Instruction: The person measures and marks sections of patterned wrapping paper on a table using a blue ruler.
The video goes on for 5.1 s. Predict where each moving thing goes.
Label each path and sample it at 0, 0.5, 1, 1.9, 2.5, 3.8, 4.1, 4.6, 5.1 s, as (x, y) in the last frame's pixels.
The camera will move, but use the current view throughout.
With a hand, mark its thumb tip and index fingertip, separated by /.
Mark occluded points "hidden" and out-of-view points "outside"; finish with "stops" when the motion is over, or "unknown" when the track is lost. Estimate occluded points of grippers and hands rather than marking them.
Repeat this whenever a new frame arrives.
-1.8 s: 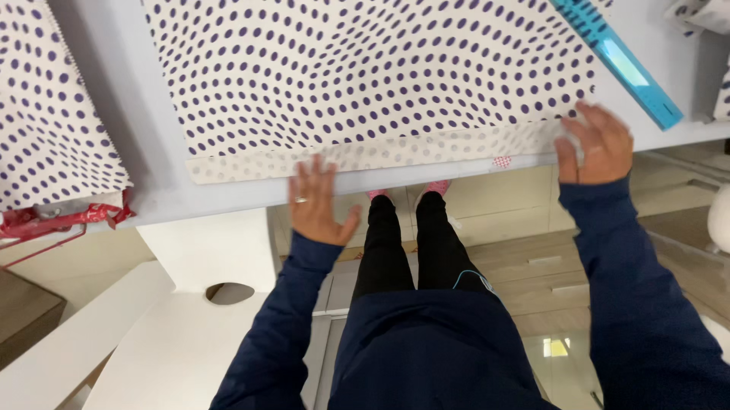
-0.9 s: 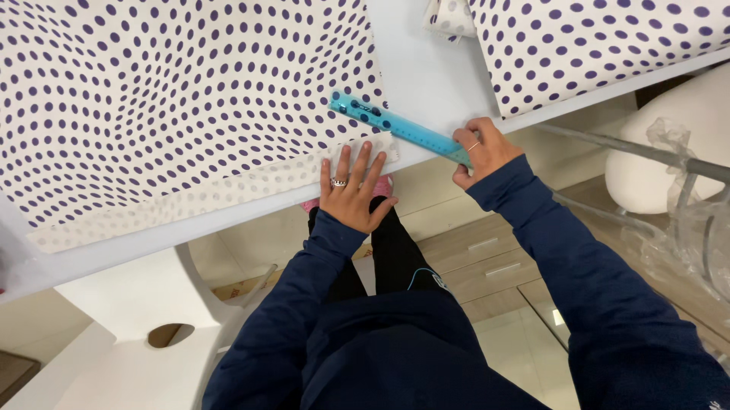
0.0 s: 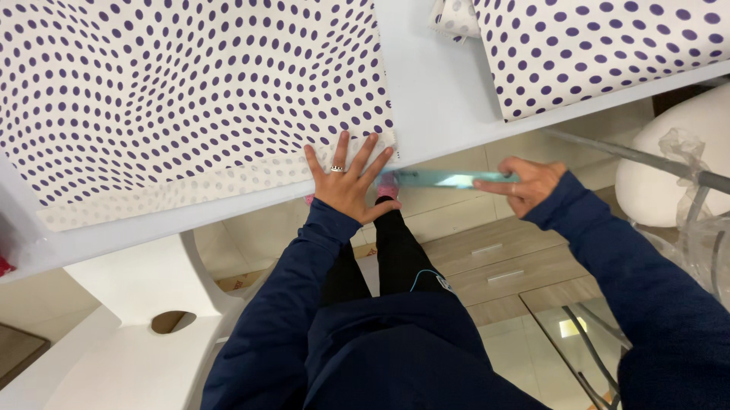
blue plastic ruler: (447, 180) (400, 139) (389, 170) (401, 135) (309, 145) (421, 183) (410, 196) (273, 186) (247, 193)
polka-dot wrapping paper sheet: (194, 85) (194, 85) (194, 85) (194, 85) (187, 101) (190, 114) (191, 110) (185, 111) (192, 96)
narrow strip of wrapping paper: (217, 184) (217, 184) (217, 184) (211, 193) (213, 186) (202, 188) (210, 187) (204, 196) (183, 183)
left hand: (403, 200)/(393, 147) (358, 211)/(340, 166) (364, 205)/(344, 160) (341, 180)/(325, 145) (316, 197)/(297, 175) (290, 190)/(261, 158) (288, 192)/(278, 174) (285, 201)/(281, 193) (256, 234)/(242, 196)
right hand: (508, 185)/(479, 187) (463, 163)/(449, 144) (441, 170)/(413, 164) (459, 164)/(455, 155) (398, 166)/(399, 157) (498, 184)/(467, 181) (487, 207)/(458, 204) (343, 217)/(328, 206) (320, 219)/(299, 211)

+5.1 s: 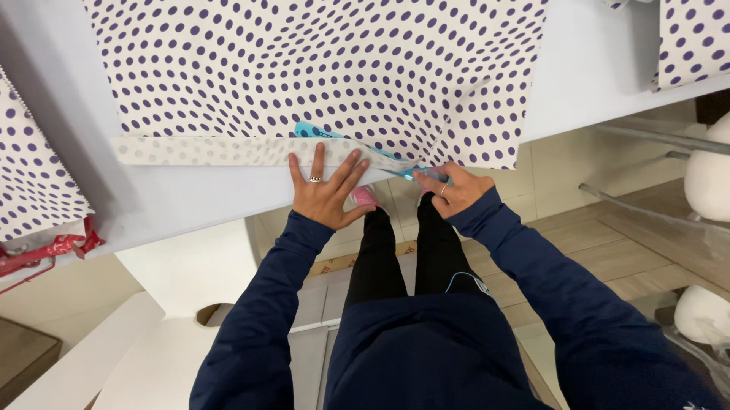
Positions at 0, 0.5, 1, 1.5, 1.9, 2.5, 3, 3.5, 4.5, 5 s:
blue plastic ruler: (374, 156) (401, 175) (427, 180) (443, 207) (398, 146) (337, 170) (332, 177) (351, 177) (307, 176) (297, 181)
polka-dot wrapping paper sheet: (319, 57) (316, 62) (315, 61) (316, 62) (311, 56) (307, 67) (314, 68) (320, 61) (330, 59) (339, 62)
narrow strip of wrapping paper: (302, 151) (318, 156) (320, 153) (314, 154) (311, 146) (304, 152) (306, 161) (326, 160) (325, 159) (330, 164)
left hand: (376, 202)/(369, 159) (376, 205)/(368, 160) (337, 168)/(322, 131) (324, 151)/(323, 150) (325, 148)/(321, 147) (330, 204)/(316, 160) (330, 209)/(318, 162) (326, 212)/(317, 164) (294, 162)/(303, 133) (292, 163)/(302, 135)
right hand: (439, 184)/(417, 177) (463, 182)/(435, 182) (506, 193)/(474, 192) (518, 220)/(489, 219) (460, 192)/(451, 190) (388, 185)/(358, 174) (387, 188)/(366, 179) (417, 196)/(387, 187) (357, 189)/(329, 176) (342, 189)/(310, 177)

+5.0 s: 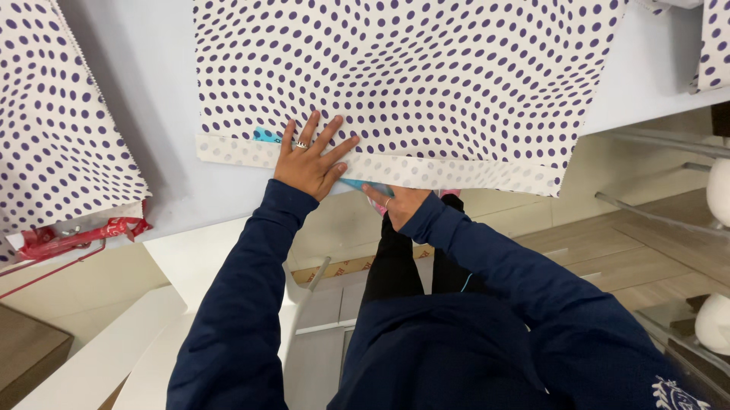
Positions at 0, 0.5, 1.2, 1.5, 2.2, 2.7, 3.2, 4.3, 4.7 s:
blue plastic ruler: (346, 181) (367, 244) (440, 198) (425, 194) (294, 131) (316, 181) (322, 182) (291, 175) (346, 254)
polka-dot wrapping paper sheet: (405, 68) (402, 68) (404, 61) (404, 68) (391, 68) (373, 77) (382, 74) (372, 85) (381, 87)
narrow strip of wrapping paper: (382, 169) (381, 169) (396, 151) (390, 134) (397, 141) (392, 158) (397, 154) (397, 157) (406, 156)
left hand: (346, 163)/(357, 136) (346, 166)/(357, 138) (354, 168)/(341, 137) (347, 152)/(340, 149) (313, 196)/(293, 151) (310, 211)/(292, 162) (310, 211)/(295, 164) (277, 195)/(274, 161) (283, 205)/(276, 163)
right hand: (389, 194)/(360, 179) (418, 258)/(389, 248) (501, 246)/(473, 230) (497, 242)/(475, 244) (371, 193)/(342, 175) (363, 200)/(334, 189) (383, 212)/(352, 199) (339, 206)/(301, 197) (392, 261)/(358, 258)

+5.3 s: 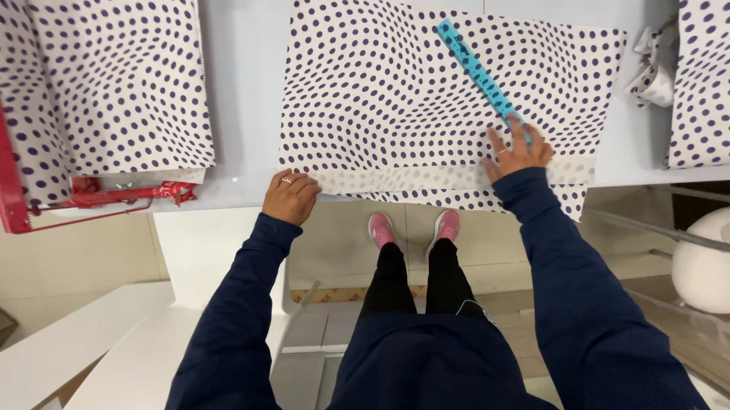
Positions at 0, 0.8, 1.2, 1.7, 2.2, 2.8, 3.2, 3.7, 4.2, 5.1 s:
blue plastic ruler: (481, 77) (506, 71) stops
narrow strip of wrapping paper: (439, 179) (425, 178) (649, 133) outside outside outside outside outside outside outside
left hand: (319, 189)/(319, 187) (420, 195)/(418, 163) (586, 163)/(576, 80) outside outside outside outside outside outside outside
right hand: (482, 159)/(486, 131) (441, 196)/(443, 184) (586, 105)/(598, 90) outside outside outside outside outside outside outside

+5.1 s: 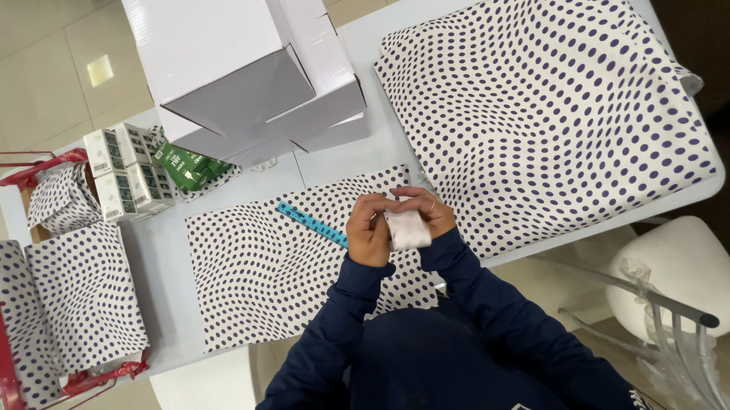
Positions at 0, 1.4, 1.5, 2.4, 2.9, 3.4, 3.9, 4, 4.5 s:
blue plastic ruler: (319, 228) (319, 228) (319, 228) (301, 239) (388, 188) stops
polka-dot wrapping paper sheet: (308, 260) (308, 260) (308, 260) (306, 266) (298, 261) (297, 262) (222, 297) (214, 302) (242, 277)
narrow strip of wrapping paper: (407, 225) (387, 232) (382, 226) (399, 145) stops
left hand: (380, 206)/(388, 196) (372, 221)/(376, 221) (362, 223)/(361, 219) (294, 317)/(275, 298) (276, 325)/(257, 304) (240, 360)/(229, 332) (85, 358)/(74, 353) (36, 360)/(20, 340) (120, 272)/(94, 267)
right hand: (401, 207)/(397, 198) (392, 214)/(394, 215) (394, 204)/(395, 206) (353, 252)/(341, 240) (389, 242)/(390, 213) (417, 288)/(399, 281) (372, 238)/(374, 216) (361, 219)/(361, 175) (336, 245)/(343, 210)

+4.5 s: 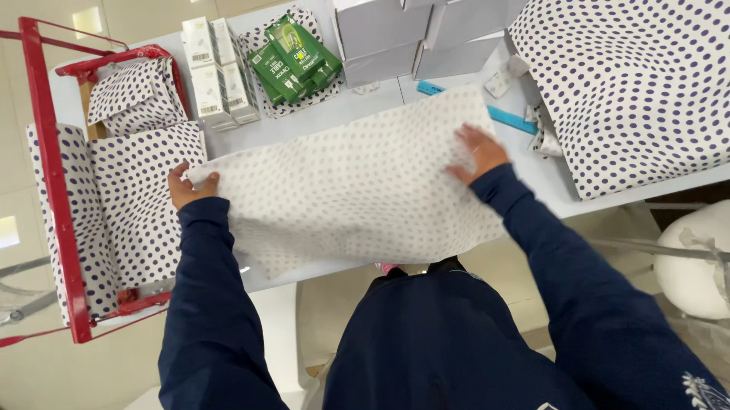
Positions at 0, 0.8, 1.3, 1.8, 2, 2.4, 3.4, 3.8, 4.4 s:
polka-dot wrapping paper sheet: (348, 188) (376, 192) (438, 178) stops
large polka-dot wrapping paper sheet: (633, 85) (633, 85) (633, 85) (620, 90) (643, 87) outside (495, 226) (570, 258) hidden
polka-dot wrapping paper sheet: hidden hidden hidden hidden hidden outside (346, 163) (387, 195) (351, 213)
left hand: (213, 173)/(188, 163) (331, 251)/(314, 220) (439, 246)/(432, 216) (528, 222)/(522, 197) (599, 201)/(589, 175) (705, 125)/(695, 105) (217, 253)/(206, 257) (256, 237)/(247, 233) (261, 237)/(235, 232)
right hand: (447, 165)/(463, 129) (513, 187)/(520, 193) (611, 184)/(612, 194) (665, 182)/(660, 188) (684, 187)/(706, 188) (670, 175)/(687, 150) (430, 256)/(433, 256) (627, 301)/(622, 279) unknown

